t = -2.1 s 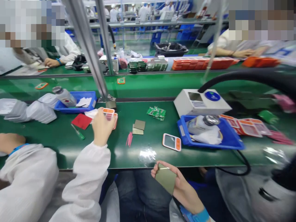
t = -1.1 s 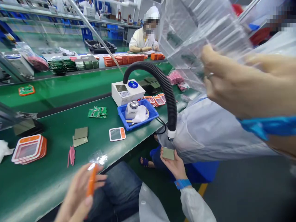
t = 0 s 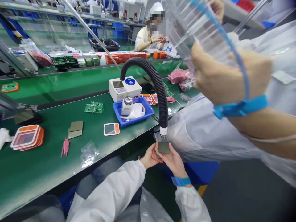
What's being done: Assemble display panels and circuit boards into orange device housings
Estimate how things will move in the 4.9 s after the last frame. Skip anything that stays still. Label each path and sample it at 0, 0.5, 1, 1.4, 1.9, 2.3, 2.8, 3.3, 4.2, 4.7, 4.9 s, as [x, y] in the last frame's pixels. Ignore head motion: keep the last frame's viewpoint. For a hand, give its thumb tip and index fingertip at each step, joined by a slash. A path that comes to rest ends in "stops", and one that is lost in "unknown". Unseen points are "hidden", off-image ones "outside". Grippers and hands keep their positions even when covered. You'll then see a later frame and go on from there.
orange device housing: [156, 155] [159, 145] [166, 157] [154, 151] [100, 177] [59, 186] [68, 175] [69, 174] [72, 174] [71, 183] [72, 182]
gray display panel: [163, 147] [160, 149] [162, 184] [150, 193] [114, 173] [74, 179] [70, 171] [73, 170] [70, 176] [68, 185] [69, 185]
left hand: [156, 143]/[160, 144] [159, 140]/[164, 141] [165, 145]/[172, 150] [155, 147]/[157, 146] [96, 162]/[106, 161] [41, 183]/[60, 169] [57, 167]/[70, 158] [58, 165]/[71, 157] [62, 165]/[70, 157] [67, 166]/[70, 161] [68, 165]/[74, 161]
right hand: [166, 145]/[161, 142] [162, 144]/[158, 144] [168, 182]/[153, 176] [159, 199]/[143, 182] [123, 179]/[111, 156] [66, 196]/[81, 157] [60, 175]/[72, 155] [65, 174]/[71, 159] [66, 179]/[71, 162] [75, 187]/[58, 173] [75, 186]/[60, 177]

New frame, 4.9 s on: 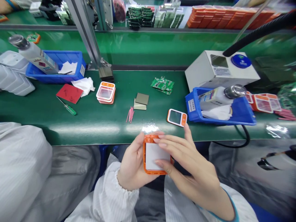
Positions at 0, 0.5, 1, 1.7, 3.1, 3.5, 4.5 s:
orange device housing: [156, 154] [155, 153] [147, 148] [127, 156] [162, 168] stops
gray display panel: [157, 157] [155, 156] [146, 151] [127, 159] [162, 173] stops
pink connector strip: hidden hidden hidden [129, 114] [165, 156] [160, 157] [157, 156]
left hand: [144, 132]/[162, 134] [143, 131]/[160, 134] [153, 149]/[158, 136] [133, 162]/[135, 141] [168, 167]/[162, 143] [168, 164]/[162, 143] [166, 164]/[162, 143]
right hand: [159, 160]/[156, 147] [162, 162]/[157, 152] [151, 171]/[148, 161] [134, 114]/[131, 118] [182, 152]/[179, 162] [184, 159]/[173, 166] [181, 160]/[169, 165]

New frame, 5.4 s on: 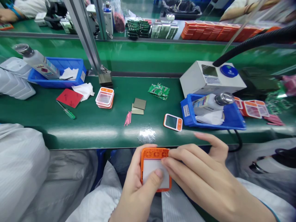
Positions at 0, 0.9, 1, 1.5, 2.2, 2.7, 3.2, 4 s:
orange device housing: [156, 170] [155, 164] [153, 162] [148, 145] [138, 140] [136, 140] [134, 139] [140, 148]
gray display panel: [155, 174] [154, 168] [153, 166] [148, 148] [138, 142] [136, 142] [134, 142] [140, 151]
pink connector strip: [154, 159] [154, 156] [152, 152] hidden hidden hidden hidden hidden
green circuit board: [159, 91] [159, 91] [159, 91] [159, 91] [157, 87] [157, 93] [159, 93] [175, 160]
left hand: [160, 165]/[154, 147] [159, 164]/[156, 146] [157, 158]/[152, 143] [153, 141]/[148, 131] [141, 136]/[138, 128] [136, 137]/[137, 128] [132, 137]/[135, 129] [135, 143]/[141, 131]
right hand: [178, 166]/[167, 169] [163, 176]/[148, 162] [173, 167]/[157, 155] [162, 143]/[157, 140] [155, 92]/[161, 82] [155, 95]/[163, 89] [168, 99]/[166, 91] [204, 172]/[167, 117]

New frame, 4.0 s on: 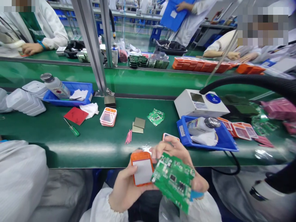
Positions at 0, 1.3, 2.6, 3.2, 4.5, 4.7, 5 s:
orange device housing: [142, 168] [143, 167] [145, 165] [152, 182] [146, 166] stops
gray display panel: [143, 171] [144, 173] hidden [152, 185] [145, 170] hidden hidden
green circuit board: [174, 181] [148, 160] [147, 163] [176, 180] [150, 161] [148, 163] [147, 163]
left hand: [138, 164]/[143, 151] [137, 154]/[146, 149] [139, 153]/[149, 151] [146, 164]/[160, 163] [139, 156]/[146, 150] [140, 154]/[147, 150] [138, 153]/[148, 151]
right hand: [198, 193]/[166, 140] [141, 160]/[146, 149] [142, 162]/[146, 152] [201, 186]/[167, 143] [145, 154]/[150, 141] [142, 156]/[145, 145] [140, 158]/[143, 150]

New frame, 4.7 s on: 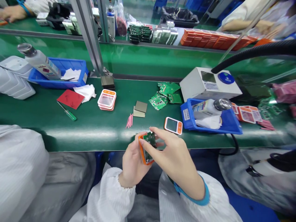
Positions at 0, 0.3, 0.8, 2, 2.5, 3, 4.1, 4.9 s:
orange device housing: [147, 149] [144, 148] [142, 147] [152, 142] [178, 158] [176, 163] [176, 162] [163, 146]
gray display panel: hidden hidden hidden hidden [170, 161] [175, 167] [177, 166] [161, 153]
green circuit board: [150, 146] [147, 146] [145, 146] [156, 143] hidden hidden hidden hidden
left hand: [141, 137]/[149, 133] [139, 136]/[150, 134] [137, 137]/[149, 135] [149, 143]/[146, 130] [169, 175]/[170, 147] [190, 191]/[172, 149] [168, 165]/[162, 135] [167, 159]/[160, 129]
right hand: [143, 140]/[146, 128] [141, 141]/[144, 133] [140, 145]/[144, 134] [147, 152]/[146, 140] [180, 147]/[156, 149] [180, 153]/[155, 162] [188, 155]/[164, 150] [172, 143]/[150, 142]

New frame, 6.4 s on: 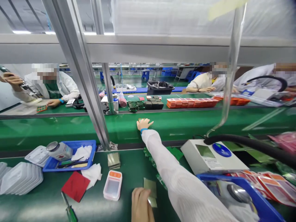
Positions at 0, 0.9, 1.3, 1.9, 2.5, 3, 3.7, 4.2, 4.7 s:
orange device housing: [142, 124] [163, 165] stops
gray display panel: [150, 187] [146, 183] outside outside outside outside outside outside outside
left hand: [143, 200]/[150, 192] [138, 202]/[133, 188] outside outside outside unknown
right hand: [138, 121]/[141, 119] [144, 194]/[144, 179] outside outside outside outside outside outside unknown

